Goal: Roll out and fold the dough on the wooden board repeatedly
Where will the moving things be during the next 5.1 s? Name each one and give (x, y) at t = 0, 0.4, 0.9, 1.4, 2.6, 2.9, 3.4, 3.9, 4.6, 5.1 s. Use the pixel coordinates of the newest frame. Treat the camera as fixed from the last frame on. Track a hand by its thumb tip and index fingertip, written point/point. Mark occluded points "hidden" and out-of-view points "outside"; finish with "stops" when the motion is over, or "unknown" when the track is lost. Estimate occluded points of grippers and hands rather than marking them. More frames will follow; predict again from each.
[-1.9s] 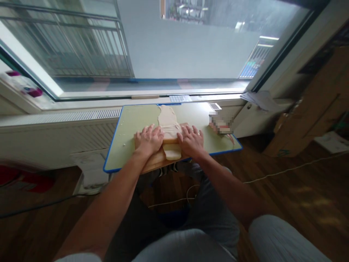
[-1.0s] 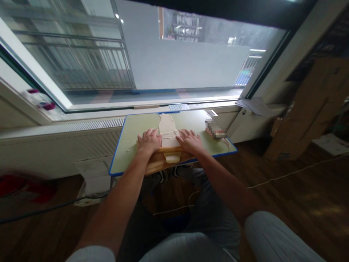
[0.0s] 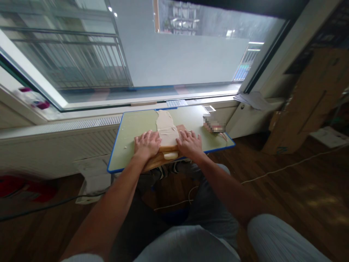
wooden rolling pin: (164, 149) (163, 144) (163, 148) (163, 144) (164, 147) (162, 140) (162, 136) (163, 140) (163, 134) (163, 134)
left hand: (160, 138)/(157, 133) (159, 129)/(157, 127) (159, 136)/(157, 132) (158, 131)/(156, 129) (160, 137)/(158, 134) (158, 127)/(156, 128) (158, 120)/(156, 122) (158, 128)/(156, 129) (159, 122)/(157, 123) (159, 121)/(157, 122)
right hand: (177, 139)/(181, 131) (175, 130)/(179, 125) (178, 138)/(181, 129) (176, 133)/(179, 126) (175, 135)/(179, 130) (174, 125)/(179, 124) (173, 118)/(178, 118) (173, 131)/(177, 128) (169, 122)/(175, 120) (169, 120)/(175, 119)

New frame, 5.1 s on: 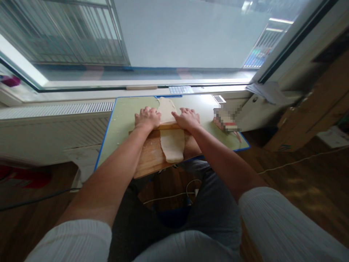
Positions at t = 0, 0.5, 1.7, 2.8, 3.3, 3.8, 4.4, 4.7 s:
wooden rolling pin: (164, 127) (165, 135) (164, 127) (165, 136) (163, 129) (164, 134) (165, 142) (163, 135)
left hand: (160, 112)/(158, 112) (162, 127)/(159, 124) (161, 112)/(158, 111) (160, 126)/(158, 118) (161, 116)/(158, 112) (161, 124)/(159, 119) (161, 141)/(159, 130) (159, 126)/(157, 120)
right hand: (173, 111)/(180, 110) (179, 128)/(181, 124) (175, 115)/(180, 112) (174, 122)/(177, 118) (172, 114)/(179, 112) (177, 123)/(181, 117) (177, 136)/(179, 131) (175, 123)/(177, 118)

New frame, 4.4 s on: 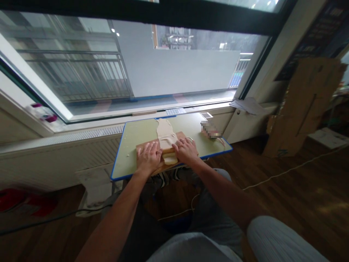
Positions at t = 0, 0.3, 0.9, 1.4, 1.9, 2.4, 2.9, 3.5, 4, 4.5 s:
wooden rolling pin: (164, 151) (163, 146) (163, 142) (163, 145) (163, 149) (163, 144) (163, 143) (160, 151) (165, 150) (164, 144)
left hand: (161, 150)/(159, 142) (159, 139)/(158, 136) (158, 131)/(156, 130) (160, 137)/(158, 134) (159, 144)/(158, 141) (159, 134)/(158, 133) (159, 133)/(157, 132) (156, 153)/(157, 149) (165, 143)/(162, 143) (163, 133)/(161, 132)
right hand: (173, 145)/(175, 142) (171, 136)/(173, 133) (167, 128)/(174, 127) (172, 136)/(175, 133) (171, 142)/(176, 137) (169, 133)/(174, 130) (170, 132)/(174, 130) (176, 146)/(178, 144) (180, 141)/(182, 138) (174, 133)/(179, 129)

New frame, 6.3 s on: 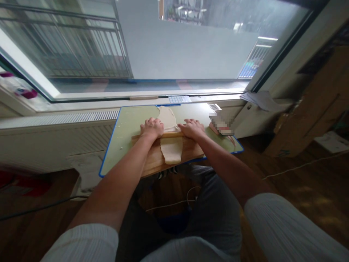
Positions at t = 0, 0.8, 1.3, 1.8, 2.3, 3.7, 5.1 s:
wooden rolling pin: (165, 135) (165, 138) (167, 142) (165, 135) (165, 134) (164, 133) (159, 139)
left hand: (161, 123)/(161, 123) (162, 130)/(162, 126) (162, 138)/(162, 132) (162, 126)/(161, 121) (163, 125)/(161, 122) (160, 119)/(158, 119) (151, 142)/(153, 138)

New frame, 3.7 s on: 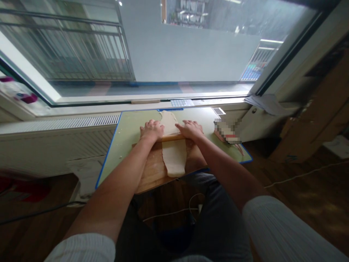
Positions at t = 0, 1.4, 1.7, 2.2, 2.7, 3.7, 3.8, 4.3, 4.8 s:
wooden rolling pin: (166, 139) (161, 146) (162, 144) (161, 138) (162, 145) (160, 139) (160, 139) (161, 147) (161, 145)
left hand: (163, 125)/(161, 125) (153, 150)/(155, 145) (162, 141)/(160, 134) (162, 128)/(160, 124) (162, 140)/(162, 134) (160, 128)/(158, 125) (161, 129)/(158, 126) (162, 142)/(161, 137) (162, 140)/(161, 136)
right hand: (176, 124)/(183, 122) (175, 136)/(176, 133) (172, 131)/(176, 125) (171, 120)/(176, 120) (176, 137)/(180, 129) (168, 123)/(175, 120) (168, 124)/(175, 121) (175, 139)/(178, 133) (173, 137)/(176, 133)

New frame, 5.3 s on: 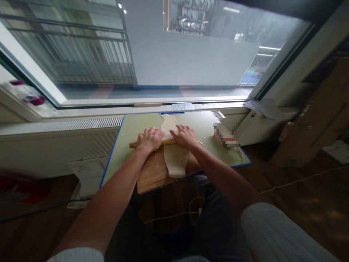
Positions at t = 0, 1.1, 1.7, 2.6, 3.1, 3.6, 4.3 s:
wooden rolling pin: (162, 143) (166, 147) (166, 141) (167, 156) (158, 147) (158, 152) (138, 136)
left hand: (164, 133)/(162, 131) (172, 142)/(171, 135) (171, 132)/(169, 129) (169, 160)/(169, 153) (156, 151)/(156, 148) (156, 155)/(157, 152) (140, 137)/(138, 137)
right hand: (171, 130)/(176, 126) (178, 135)/(182, 130) (177, 123)/(182, 125) (182, 153)/(186, 143) (177, 129)/(183, 132) (176, 135)/(179, 135) (170, 119)/(171, 119)

